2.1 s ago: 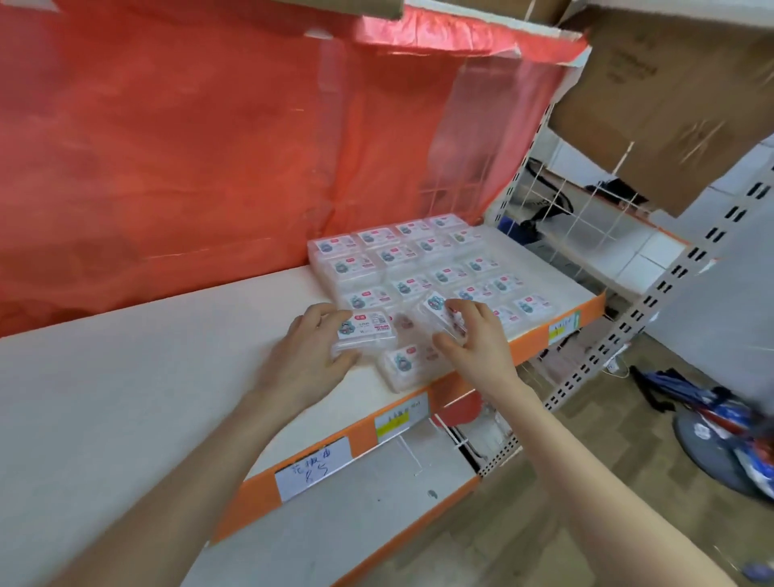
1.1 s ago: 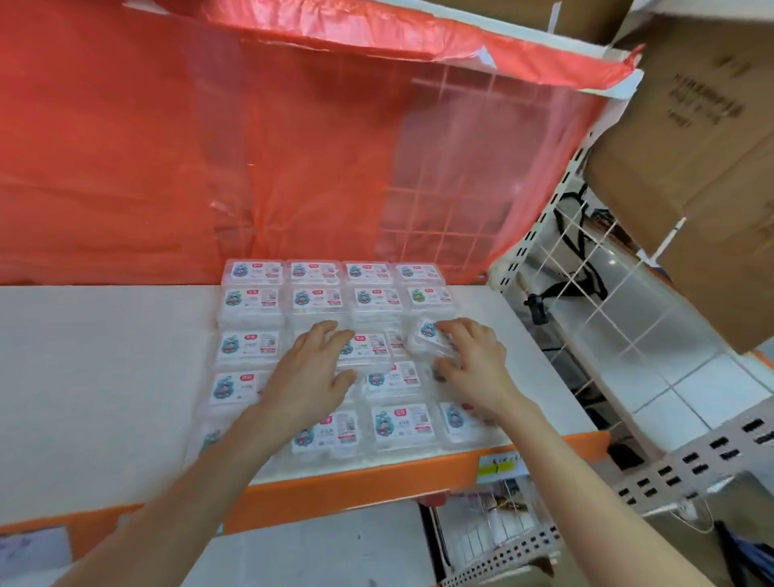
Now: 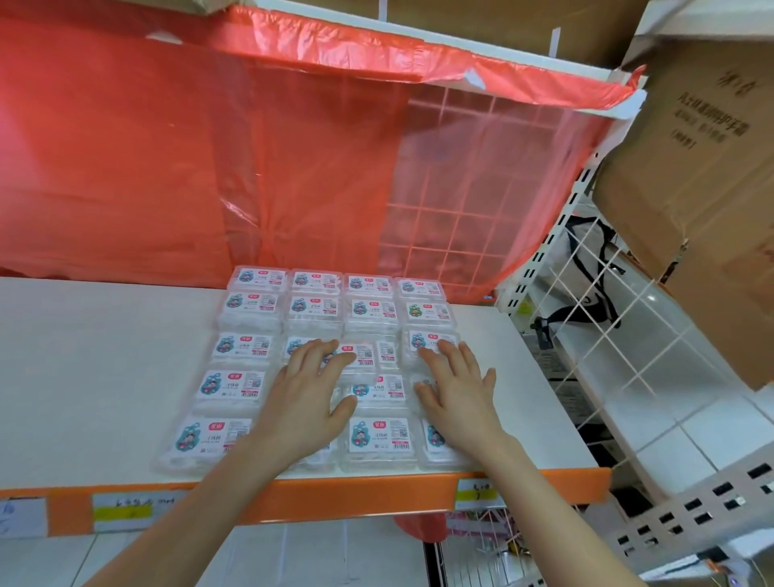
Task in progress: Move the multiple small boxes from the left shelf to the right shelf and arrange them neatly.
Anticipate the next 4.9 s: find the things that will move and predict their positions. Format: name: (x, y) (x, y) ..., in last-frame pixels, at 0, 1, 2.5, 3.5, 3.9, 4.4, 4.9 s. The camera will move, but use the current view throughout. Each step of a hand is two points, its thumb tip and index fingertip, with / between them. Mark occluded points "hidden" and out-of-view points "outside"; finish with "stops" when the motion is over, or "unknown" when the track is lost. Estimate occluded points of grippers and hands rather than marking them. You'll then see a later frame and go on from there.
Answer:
small clear plastic box with label: (351, 358) (350, 359) (373, 343) (373, 342) (374, 342) (374, 342) hidden
left hand: (355, 390)/(353, 345) (357, 390)/(358, 344) (374, 378)/(372, 336) (369, 380)/(366, 334) (251, 372)/(242, 330) outside outside
right hand: (420, 378)/(420, 341) (418, 375)/(423, 338) (420, 376)/(431, 338) (420, 374)/(432, 336) (285, 370)/(292, 322) outside outside

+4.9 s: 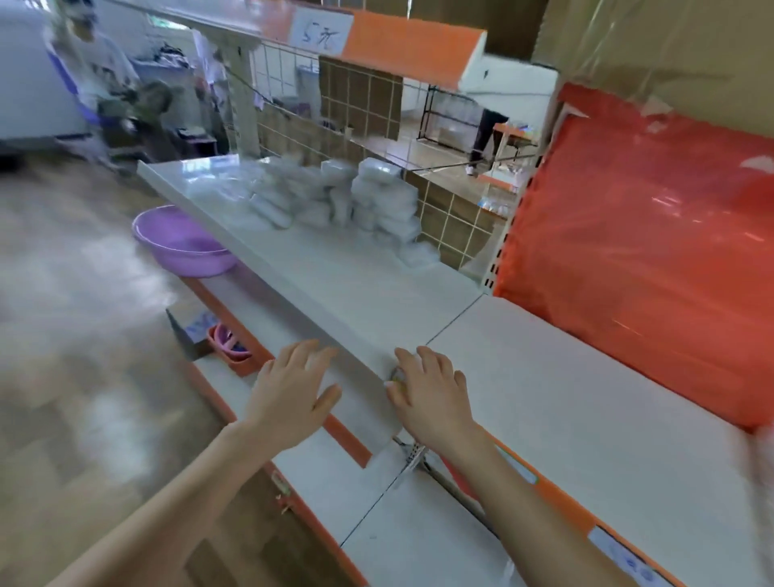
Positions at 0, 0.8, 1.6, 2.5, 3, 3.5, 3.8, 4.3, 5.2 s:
small clear plastic box with label: hidden (389, 190) (386, 189) (345, 213) (331, 226) (318, 227) (315, 225) (314, 225) (311, 230)
small clear plastic box with label: hidden (403, 219) (403, 219) (403, 219) (403, 219) (403, 219) (401, 216) (398, 219) (346, 260)
left hand: (340, 380)/(335, 339) (324, 256)/(319, 231) (312, 231)/(320, 214) (334, 238)/(347, 202) (331, 250)/(350, 220) (330, 236)/(345, 222) (329, 227)/(345, 213) (336, 228)/(352, 212) (323, 256)/(344, 229)
right hand: (387, 377)/(396, 346) (354, 267)/(363, 249) (384, 216)/(400, 191) (362, 222)/(365, 228) (360, 239)/(359, 237) (388, 219)/(400, 204) (393, 226)/(405, 203) (395, 214)/(397, 218) (324, 266)/(349, 240)

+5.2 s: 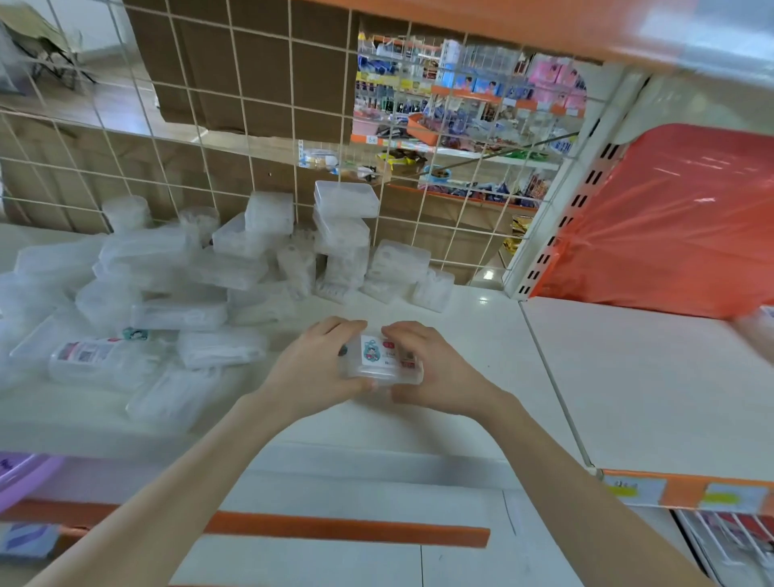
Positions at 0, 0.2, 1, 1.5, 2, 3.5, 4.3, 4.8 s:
small clear plastic box with label: (360, 361) (361, 355) (456, 381) (694, 481) outside outside stops
small clear plastic box with label: (391, 357) (418, 367) (544, 395) outside outside outside outside outside
left hand: (375, 378)/(365, 316) (371, 382)/(360, 323) (452, 408)/(440, 359) (694, 511)/(678, 447) outside outside outside outside
right hand: (385, 392)/(382, 329) (417, 392)/(415, 345) (536, 425)/(540, 383) outside outside outside outside outside

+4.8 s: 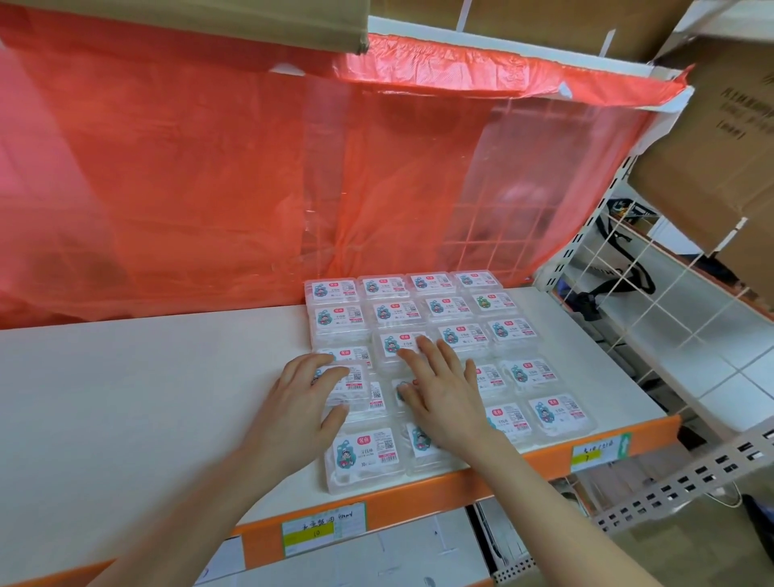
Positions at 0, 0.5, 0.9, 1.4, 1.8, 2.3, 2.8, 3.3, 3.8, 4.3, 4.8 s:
small clear plastic box with label: (341, 384) (345, 364) (347, 357) (344, 356) (343, 354) (343, 354) (343, 354) (343, 354) hidden hidden hidden
left hand: (344, 397)/(348, 360) (349, 384)/(347, 350) (350, 376)/(350, 343) (368, 404)/(353, 356) (371, 397)/(356, 346) (363, 390)/(348, 341) (166, 482)/(129, 450) outside outside outside outside
right hand: (401, 381)/(399, 345) (451, 382)/(464, 351) (451, 383)/(458, 366) (452, 385)/(459, 368) (453, 385)/(460, 367) (434, 378)/(442, 339) (225, 450)/(218, 394) outside outside outside outside

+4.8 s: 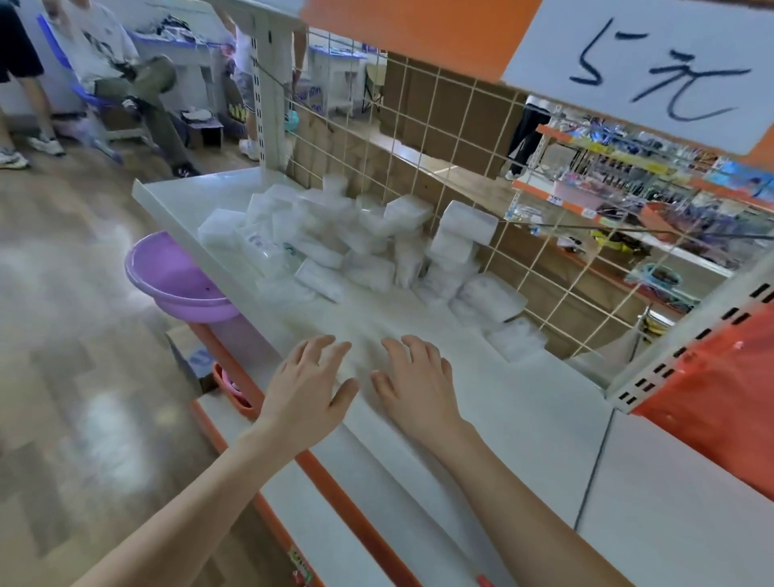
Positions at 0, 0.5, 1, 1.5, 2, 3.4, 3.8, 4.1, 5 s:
small clear plastic box with label: (321, 280) (321, 280) (333, 270) (324, 291) (276, 281) (339, 334) (332, 324) (331, 325) (345, 336)
small clear plastic box with label: (318, 252) (318, 252) (318, 252) (318, 252) (318, 252) (394, 332) (355, 330) (360, 339) (429, 393)
left hand: (355, 374)/(346, 335) (284, 302)/(284, 274) (290, 287)/(298, 258) (297, 298)/(311, 244) (254, 301)/(271, 255) (334, 342)/(355, 288) (336, 341)/(359, 290) (339, 344)/(362, 293) (330, 351)/(340, 307)
right hand: (377, 367)/(384, 337) (324, 296)/(332, 275) (345, 276)/(351, 263) (353, 280)/(338, 287) (326, 267)/(334, 258) (431, 328)/(411, 322) (373, 315)/(369, 306) (341, 359)/(361, 313) (416, 406)/(448, 389)

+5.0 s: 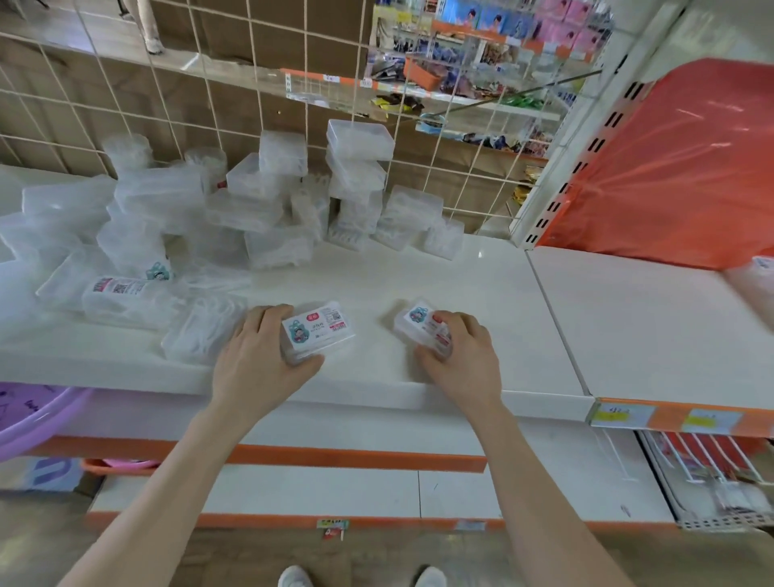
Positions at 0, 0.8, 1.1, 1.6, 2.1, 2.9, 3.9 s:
small clear plastic box with label: (317, 330) (608, 411) (716, 438) outside outside outside outside
small clear plastic box with label: (426, 328) (771, 451) outside outside outside outside outside
left hand: (313, 356)/(286, 305) (609, 444)/(580, 386) (713, 472)/(686, 407) outside/(758, 386) outside outside outside
right hand: (424, 346)/(437, 314) (690, 448)/(702, 411) outside outside outside outside outside

